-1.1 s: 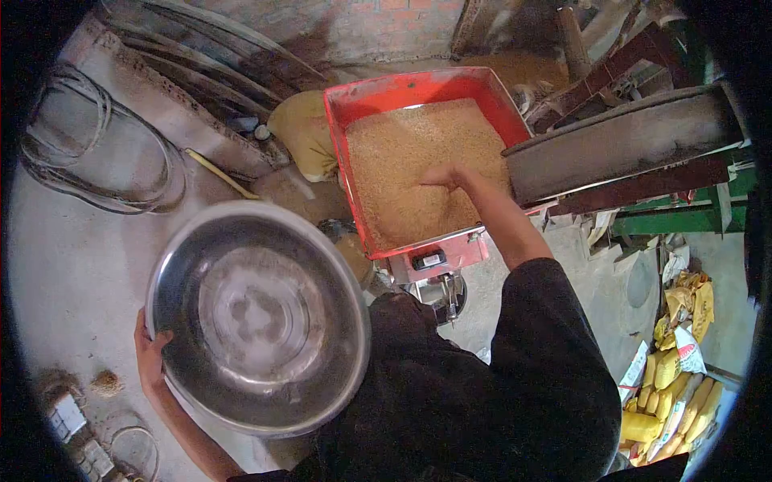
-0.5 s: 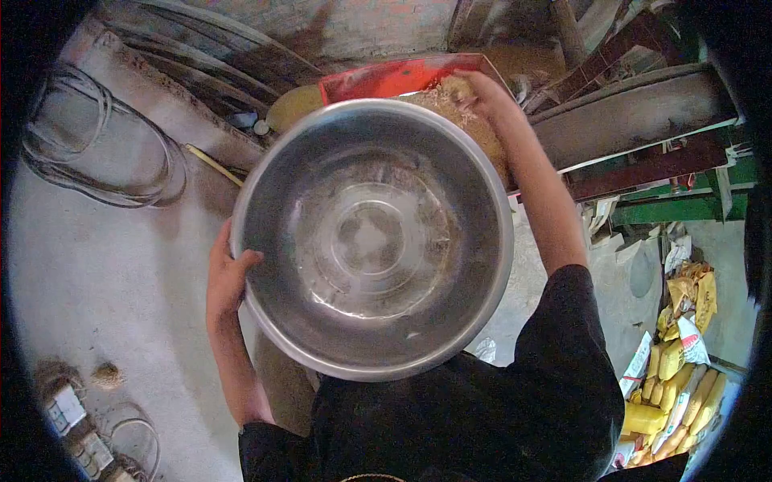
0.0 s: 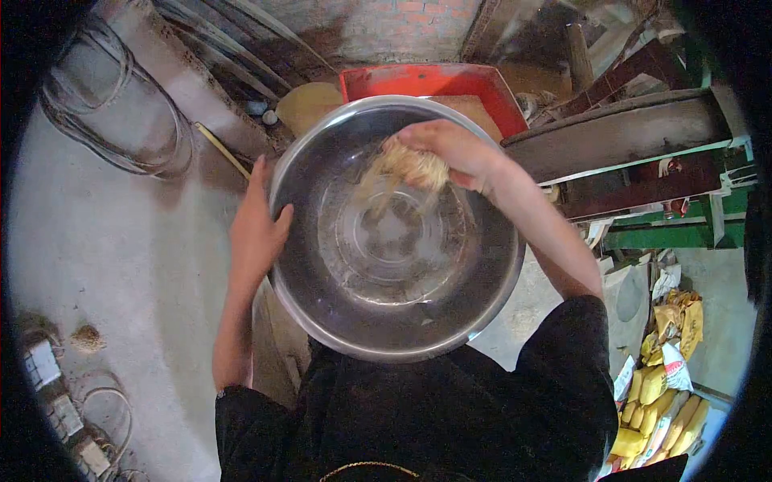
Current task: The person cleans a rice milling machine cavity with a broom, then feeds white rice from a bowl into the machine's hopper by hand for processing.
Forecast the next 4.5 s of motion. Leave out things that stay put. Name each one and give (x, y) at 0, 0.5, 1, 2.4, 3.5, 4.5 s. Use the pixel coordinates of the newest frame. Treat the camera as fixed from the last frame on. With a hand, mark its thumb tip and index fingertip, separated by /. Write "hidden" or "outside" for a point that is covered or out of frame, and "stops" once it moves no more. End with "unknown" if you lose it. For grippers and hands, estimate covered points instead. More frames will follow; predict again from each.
large stainless steel bowl: (396, 229) (391, 229) (392, 225) (377, 228) (375, 218) (393, 175)
handfuls of rice grains: (410, 166) (410, 179) (376, 242) (375, 244) (374, 221) (399, 211)
left hand: (291, 206)/(266, 164) (334, 131)/(401, 146) (313, 152)/(314, 125) (331, 119)/(397, 144) (284, 208)/(268, 171) (204, 201)/(201, 165)
right hand: (404, 133)/(391, 144) (410, 120)/(389, 138) (480, 88)/(463, 84) (414, 91)/(401, 110) (437, 175)/(429, 166) (572, 272)/(594, 253)

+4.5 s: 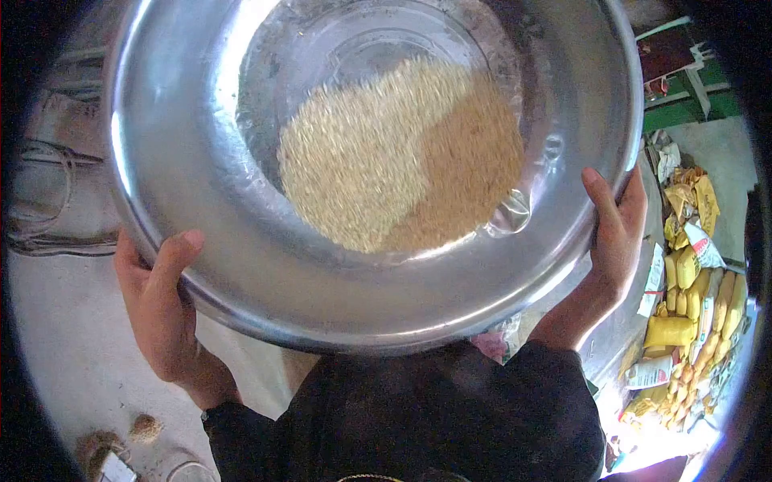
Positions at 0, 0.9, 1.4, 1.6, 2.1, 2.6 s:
large stainless steel bowl: (376, 120) (346, 181) (354, 152) (357, 166) (363, 171) (359, 158)
handfuls of rice grains: (398, 157) (380, 240) (367, 227) (369, 255) (383, 275) (378, 255)
left hand: (185, 235)/(170, 201) (123, 239)/(100, 207) (174, 217)/(159, 190) (200, 233)/(186, 199) (190, 257)/(173, 223) (181, 247)/(169, 219)
right hand: (594, 168)/(605, 144) (605, 135)/(648, 123) (387, 228)/(385, 194) (387, 190)/(365, 201) (457, 161)/(381, 179) unknown

